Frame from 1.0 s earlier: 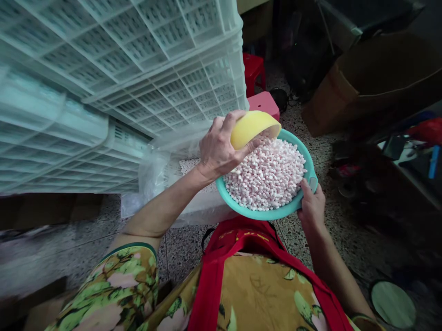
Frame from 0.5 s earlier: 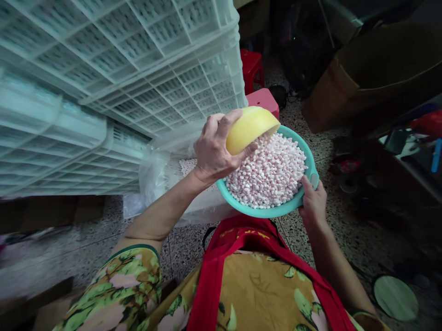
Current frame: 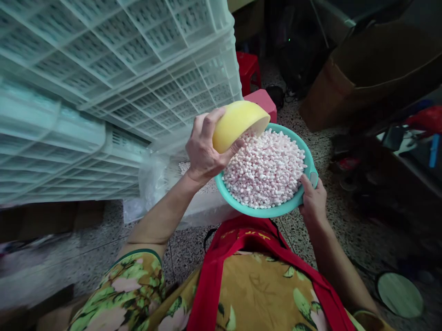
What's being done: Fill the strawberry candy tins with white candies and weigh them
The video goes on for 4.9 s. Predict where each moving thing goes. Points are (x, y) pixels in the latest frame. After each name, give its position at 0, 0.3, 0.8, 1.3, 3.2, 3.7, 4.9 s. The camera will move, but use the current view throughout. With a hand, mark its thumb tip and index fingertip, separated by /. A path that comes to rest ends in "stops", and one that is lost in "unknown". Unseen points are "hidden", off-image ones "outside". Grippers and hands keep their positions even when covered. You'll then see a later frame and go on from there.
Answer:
yellow plastic bowl: (240, 126) (244, 126) (256, 160) (161, 137) hidden hidden hidden
teal basket of white candies: (265, 170) (266, 170) (278, 176) (269, 167) (74, 271) (118, 244) (119, 238)
left hand: (246, 148)/(225, 111) (248, 159)/(226, 112) (242, 186)/(236, 154) (162, 152)/(142, 135) (5, 311)/(40, 305) (55, 293)/(82, 288) unknown

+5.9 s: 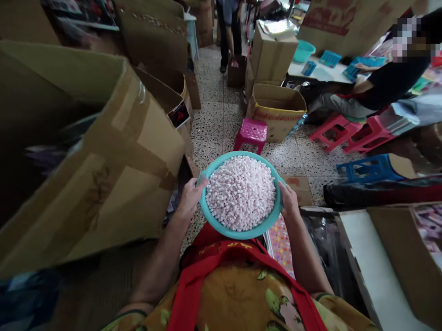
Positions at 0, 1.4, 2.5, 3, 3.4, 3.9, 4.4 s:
teal basket of white candies: (240, 195) (242, 191) (244, 203) (238, 165) (211, 89) (240, 22) outside
left hand: (209, 179)/(203, 186) (208, 175)/(203, 180) (207, 185)/(200, 188) (199, 144)/(192, 154) (174, 70)/(167, 90) outside/(211, 11) outside
right hand: (277, 184)/(276, 185) (276, 177)/(274, 177) (287, 185)/(283, 185) (276, 149)/(275, 154) (254, 86)/(253, 97) (277, 51)/(275, 64) (328, 1)/(320, 22)

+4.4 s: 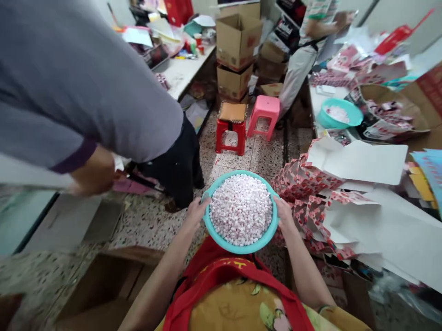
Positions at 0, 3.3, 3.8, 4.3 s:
teal basket of white candies: (240, 211) (365, 108) (365, 108) hidden
white digital scale: (326, 90) hidden (332, 108) (281, 84)
left hand: (212, 193)/(207, 200) (313, 111)/(310, 113) (324, 109)/(327, 109) (274, 94)/(275, 99)

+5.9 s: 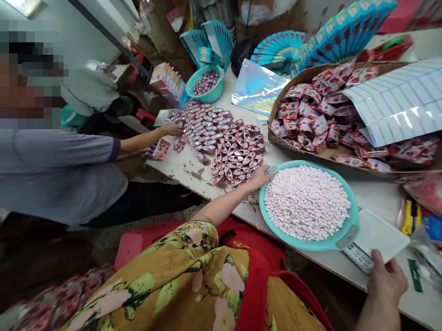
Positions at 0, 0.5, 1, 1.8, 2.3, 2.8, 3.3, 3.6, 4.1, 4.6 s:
teal basket of white candies: (307, 205) (307, 204) (307, 204) (307, 204) (297, 203) (278, 187) stops
white digital scale: hidden (376, 241) (376, 241) (376, 241) (376, 241) (376, 241) (340, 226) (340, 218) stops
cluster of strawberry candy tins: (238, 154) (238, 154) (238, 151) (223, 148) stops
left hand: (275, 175)/(273, 170) (229, 189)/(212, 177) (227, 182)/(214, 170) (208, 176)/(192, 166) unknown

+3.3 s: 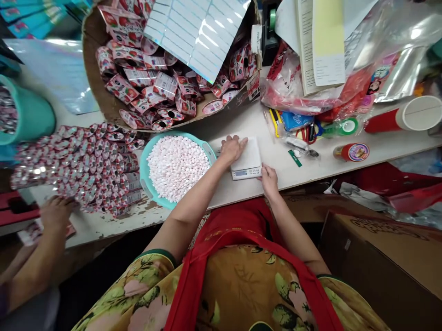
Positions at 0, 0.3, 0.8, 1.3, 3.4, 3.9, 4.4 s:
holographic label sheet: (197, 32) (197, 32) (197, 32) (197, 32) hidden outside outside
strawberry candy tin: hidden hidden hidden hidden (179, 113) (251, 147) (229, 187)
left hand: (247, 138)/(241, 136) (242, 169)/(242, 166) (249, 180)/(247, 179) (246, 179)/(249, 178) (169, 117)/(166, 104) (182, 159)/(174, 151) (186, 158)/(189, 156)
right hand: (263, 167)/(261, 163) (261, 168)/(260, 162) (257, 170)/(259, 163) (255, 171)/(259, 163) unknown

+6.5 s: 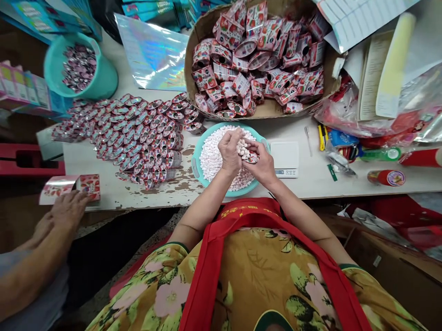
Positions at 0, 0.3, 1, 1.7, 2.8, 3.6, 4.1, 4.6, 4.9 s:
strawberry candy tin: (250, 154) (251, 153) (249, 151) (268, 156) (247, 158) (293, 151) (304, 166) (289, 158) (289, 158)
left hand: (240, 127)/(241, 139) (241, 123)/(240, 136) (236, 124)/(238, 131) (251, 153)/(244, 149) (241, 130)/(239, 148) (243, 146)/(237, 153) (275, 214)/(279, 218) (271, 214)/(278, 218) (274, 215)/(277, 214)
right hand: (241, 161)/(248, 145) (242, 162)/(250, 142) (237, 157)/(245, 137) (257, 158)/(269, 143) (239, 163)/(243, 144) (287, 151)/(298, 143) (298, 166)/(310, 159) (304, 187)/(307, 185) (283, 203)/(289, 205)

